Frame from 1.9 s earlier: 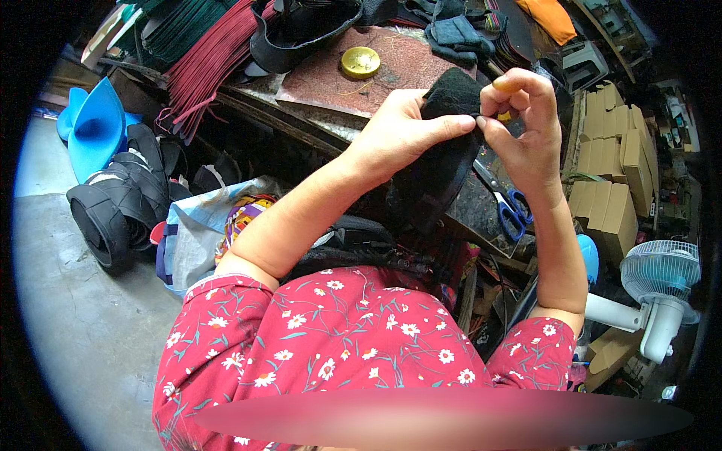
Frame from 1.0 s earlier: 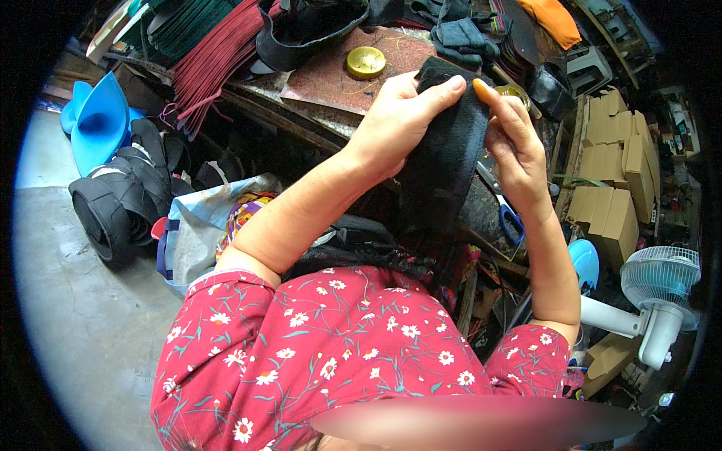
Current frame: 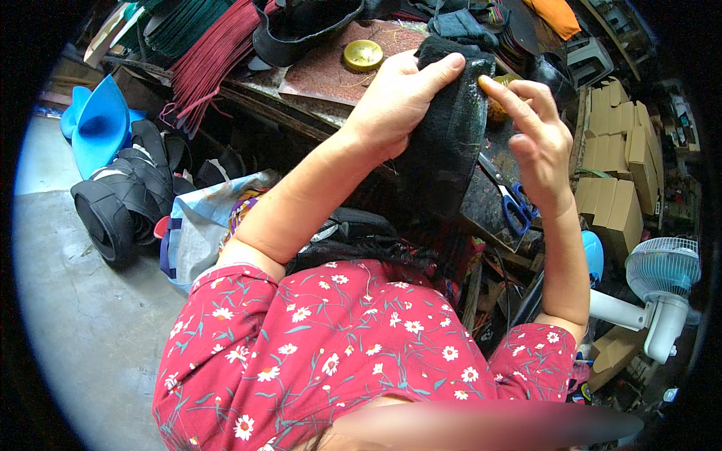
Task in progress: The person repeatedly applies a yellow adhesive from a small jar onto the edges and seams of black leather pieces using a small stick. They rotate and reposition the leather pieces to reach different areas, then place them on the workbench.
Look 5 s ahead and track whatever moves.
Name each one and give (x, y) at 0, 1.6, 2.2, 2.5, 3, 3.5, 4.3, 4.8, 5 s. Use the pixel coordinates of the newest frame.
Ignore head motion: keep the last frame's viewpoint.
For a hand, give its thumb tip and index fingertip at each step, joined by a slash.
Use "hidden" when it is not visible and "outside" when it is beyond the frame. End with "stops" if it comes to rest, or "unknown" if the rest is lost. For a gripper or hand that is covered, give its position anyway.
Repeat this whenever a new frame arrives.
black leather shoe upper: (448, 130) (434, 126) (442, 124) (436, 130) (431, 129) (457, 108) (456, 114) (471, 83) (454, 68)
left hand: (455, 57)/(468, 67) (432, 40)/(447, 47) (452, 66)/(465, 78) (452, 68)/(466, 78) (443, 66)/(458, 76) (462, 72)/(470, 63) (462, 64)/(472, 64) (441, 27)/(474, 41) (453, 19)/(466, 21)
right hand: (507, 137)/(490, 90) (458, 187)/(450, 121) (475, 176)/(478, 106) (482, 185)/(489, 104) (499, 186)/(481, 118) (537, 97)/(518, 89) (508, 130)/(489, 65) (512, 92)/(508, 65) (501, 43)/(485, 21)

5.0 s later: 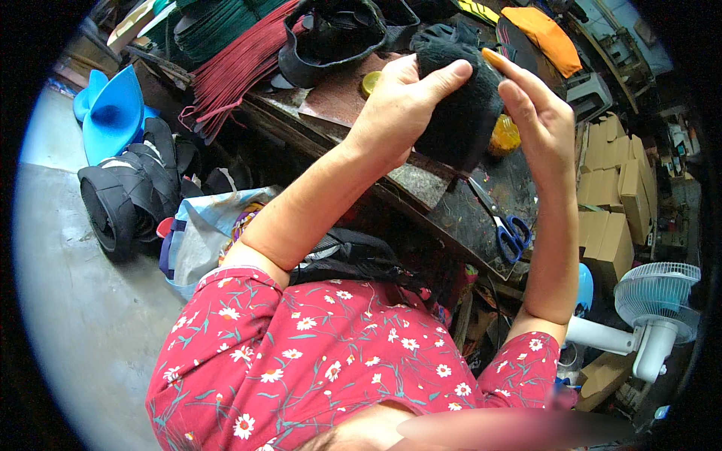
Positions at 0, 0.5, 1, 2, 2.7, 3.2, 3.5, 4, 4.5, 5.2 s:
black leather shoe upper: (460, 107) (428, 105) (444, 120) (445, 139) (446, 137) (457, 146) (459, 147) (448, 152) (445, 151) (425, 134)
left hand: (464, 64)/(475, 64) (421, 46)/(437, 49) (440, 56)/(461, 63) (452, 77)/(466, 81) (437, 60)/(458, 71) (477, 107)/(489, 100) (477, 105)/(490, 100) (468, 95)/(480, 97) (468, 100)/(479, 99) (441, 81)/(458, 84)
right hand: (503, 86)/(491, 65) (496, 97)/(459, 54) (482, 181)/(467, 97) (535, 164)/(483, 101) (504, 172)/(502, 135) (539, 133)/(524, 125) (544, 144)/(527, 119) (494, 187)/(470, 133) (496, 179)/(470, 150) (484, 145)/(473, 101)

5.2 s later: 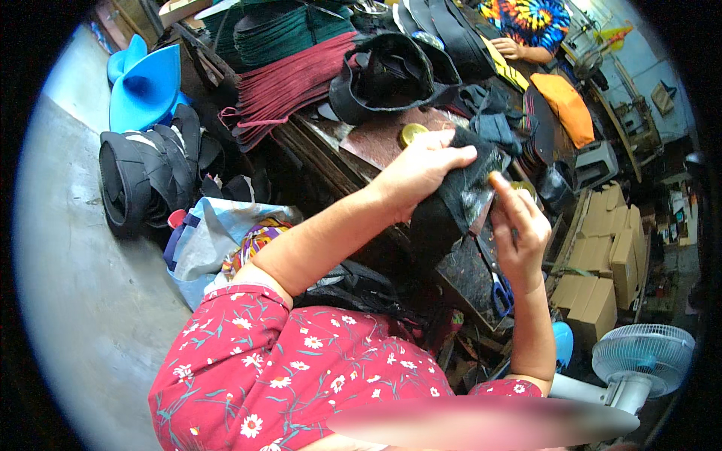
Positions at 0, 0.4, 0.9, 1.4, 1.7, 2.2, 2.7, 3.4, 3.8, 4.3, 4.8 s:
black leather shoe upper: (453, 194) (463, 198) (465, 206) (465, 207) (460, 208) (495, 207) (515, 182) (486, 210) (496, 184) (474, 209) (499, 201)
left hand: (477, 151)/(489, 154) (484, 158)/(496, 159) (489, 167)/(498, 165) (487, 167)/(498, 167) (491, 169)/(500, 169) (499, 156)/(503, 155) (487, 144)/(486, 134) (493, 159)/(486, 165) (512, 110)/(513, 121) (504, 153)/(498, 165) (521, 151)/(532, 150)
right hand: (499, 211)/(499, 172) (511, 206)/(511, 169) (498, 225)/(490, 194) (503, 228)/(494, 204) (510, 223)/(504, 201) (492, 244)/(546, 194) (546, 215)/(585, 159) (563, 193)/(565, 170) (505, 233)/(526, 179) (545, 218)/(547, 195) (541, 203)/(529, 192)

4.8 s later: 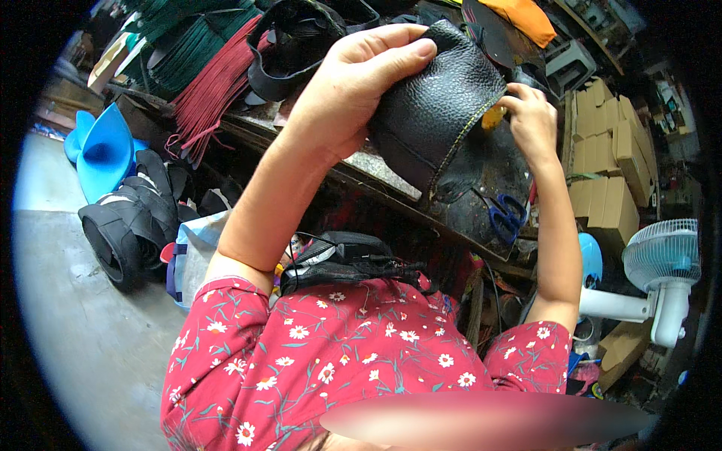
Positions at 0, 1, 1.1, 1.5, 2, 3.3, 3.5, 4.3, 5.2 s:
black leather shoe upper: (435, 113) (426, 112) (426, 114) (425, 121) (427, 119) (475, 114) (420, 103) (426, 112) (434, 126)
left hand: (433, 46)/(454, 42) (422, 53)/(444, 43) (424, 52)/(445, 45) (434, 48)/(452, 45) (440, 43)/(458, 41) (445, 113)/(460, 95) (429, 46)/(445, 43) (426, 64)/(435, 55) (437, 58)/(445, 54)
right hand: (515, 109)/(499, 102) (496, 123)/(477, 69) (497, 127)/(482, 72) (477, 158)/(461, 110) (491, 147)/(463, 120) (576, 70)/(573, 29) (530, 89)/(514, 74) (520, 130)/(507, 84) (483, 136)/(483, 84)

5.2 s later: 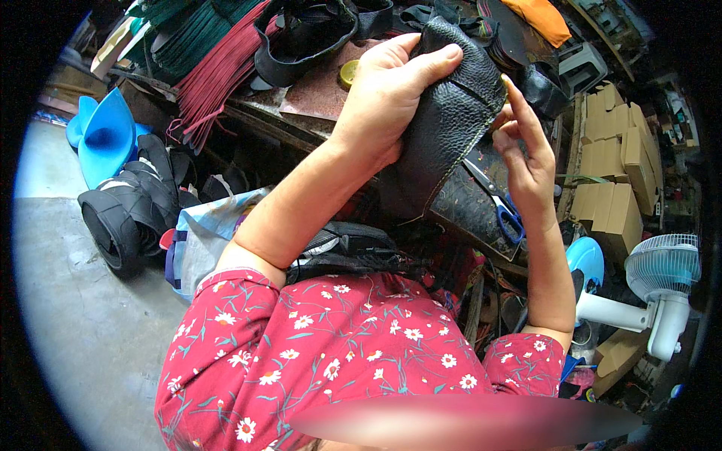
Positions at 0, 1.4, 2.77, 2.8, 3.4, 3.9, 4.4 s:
black leather shoe upper: (448, 122) (465, 106) (441, 109) (439, 110) (437, 98) (442, 114) (459, 119)
left hand: (456, 50)/(464, 47) (480, 78)/(484, 52) (452, 35)/(465, 35) (450, 35)/(463, 34) (440, 29)/(452, 27) (448, 46)/(462, 45) (479, 52)/(493, 51)
right hand: (497, 134)/(500, 81) (525, 107)/(507, 101) (488, 144)/(462, 104) (487, 146)/(458, 109) (503, 171)/(474, 156) (497, 135)/(476, 90) (561, 94)/(544, 61)

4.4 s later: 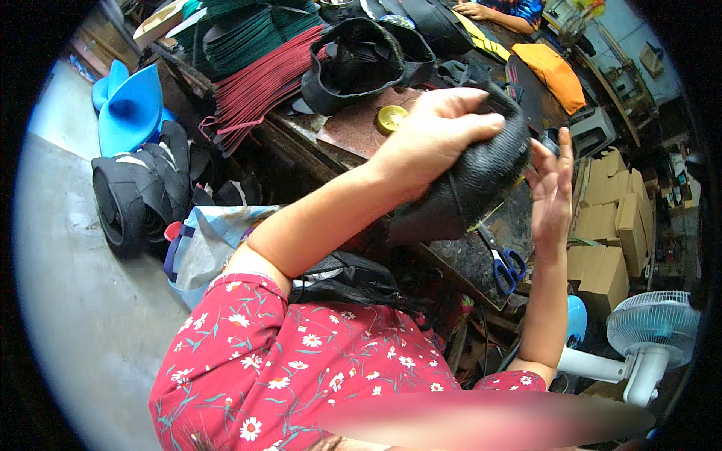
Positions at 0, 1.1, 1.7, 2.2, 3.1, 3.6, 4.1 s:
black leather shoe upper: (474, 175) (551, 168) (543, 133) (544, 142) (537, 150) (542, 157) (542, 147)
left hand: (503, 121)/(514, 121) (558, 139)/(545, 133) (528, 110)/(533, 92) (522, 131)/(526, 106) (513, 129)/(516, 111) (514, 131)/(512, 115) (471, 134)/(480, 120)
right hand: (565, 162)/(555, 130) (581, 199)/(587, 188) (578, 149)/(584, 136) (571, 151)/(576, 139) (555, 197)/(574, 169) (557, 204)/(562, 163) (538, 172)/(521, 156)

